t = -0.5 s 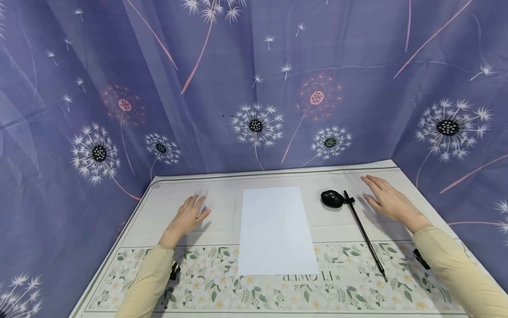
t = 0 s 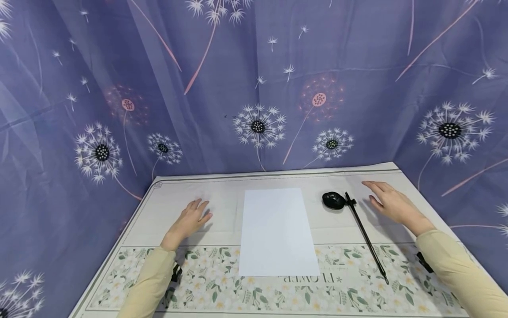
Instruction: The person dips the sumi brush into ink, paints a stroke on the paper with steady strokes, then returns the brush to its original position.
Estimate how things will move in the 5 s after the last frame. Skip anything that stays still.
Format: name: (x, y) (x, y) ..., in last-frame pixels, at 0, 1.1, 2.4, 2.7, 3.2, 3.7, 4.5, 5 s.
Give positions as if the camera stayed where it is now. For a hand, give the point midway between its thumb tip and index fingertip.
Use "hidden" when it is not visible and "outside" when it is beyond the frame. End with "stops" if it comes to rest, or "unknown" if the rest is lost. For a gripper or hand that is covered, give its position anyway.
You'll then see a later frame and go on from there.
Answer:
left hand: (212, 208) (218, 214) (228, 220) (232, 221) (239, 226) (242, 230) unknown
right hand: (369, 190) (368, 203) (364, 214) (364, 215) (363, 220) (361, 222) stops

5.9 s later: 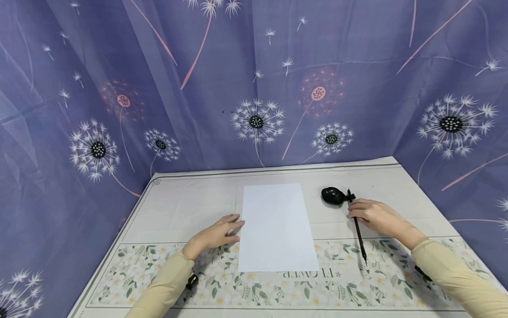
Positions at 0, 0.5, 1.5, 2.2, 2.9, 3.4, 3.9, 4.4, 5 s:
dark sumi brush: (357, 226) (353, 222) (345, 209) (342, 199) (348, 187) (352, 182) (354, 177) (358, 174) (358, 172)
right hand: (356, 217) (350, 214) (349, 205) (349, 198) (351, 189) (354, 183) (356, 182) stops

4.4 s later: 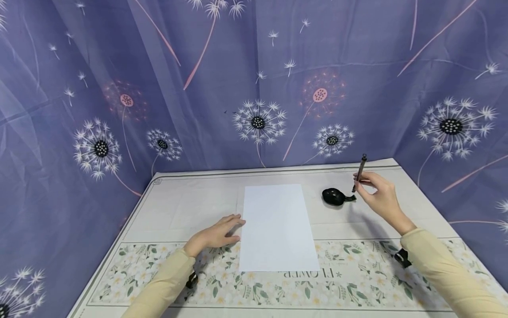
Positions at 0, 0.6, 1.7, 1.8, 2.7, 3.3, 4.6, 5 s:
right hand: (359, 179) (357, 179) (350, 185) (350, 184) (345, 188) (346, 188) (347, 186) (351, 180)

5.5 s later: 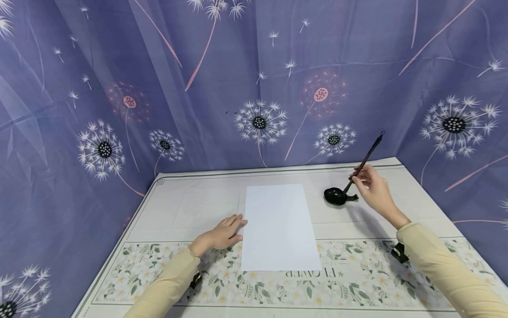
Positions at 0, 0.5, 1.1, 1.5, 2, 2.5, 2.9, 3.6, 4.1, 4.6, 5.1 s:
dark sumi brush: (363, 164) (366, 164) (355, 167) (355, 165) (358, 162) (357, 162) (358, 160) (358, 159) (358, 158) (357, 157) (353, 157)
right hand: (357, 174) (360, 172) (352, 177) (352, 175) (354, 170) (353, 170) (352, 169) (352, 169) (351, 168) (349, 167) (346, 166)

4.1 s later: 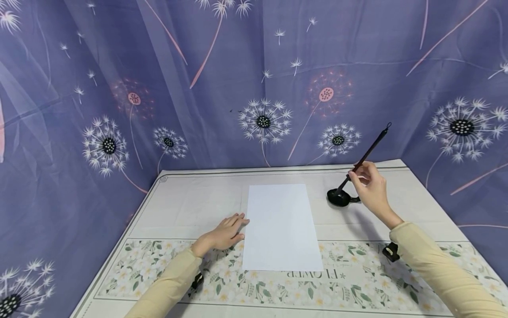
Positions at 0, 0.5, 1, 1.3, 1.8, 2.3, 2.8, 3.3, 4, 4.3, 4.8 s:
dark sumi brush: (363, 159) (362, 158) (358, 158) (355, 158) (352, 157) (347, 156) (343, 156) (339, 156) (333, 156) (330, 156) (327, 157)
right hand: (356, 169) (354, 169) (350, 168) (347, 167) (345, 166) (341, 166) (338, 166) (334, 166) (329, 166) (325, 166) (322, 167)

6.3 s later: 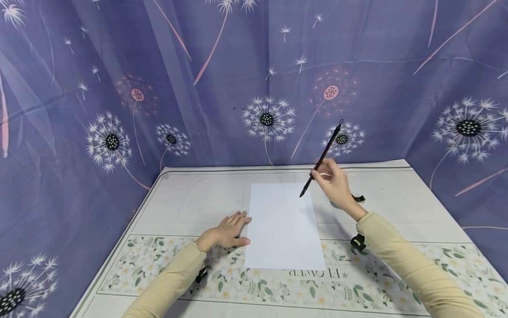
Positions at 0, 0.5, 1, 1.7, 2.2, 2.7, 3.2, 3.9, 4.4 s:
dark sumi brush: (321, 159) (318, 159) (316, 160) (314, 162) (310, 164) (307, 166) (305, 166) (301, 169) (300, 170)
right hand: (317, 169) (314, 169) (311, 170) (309, 172) (306, 174) (303, 176) (302, 177) (298, 179) (296, 180)

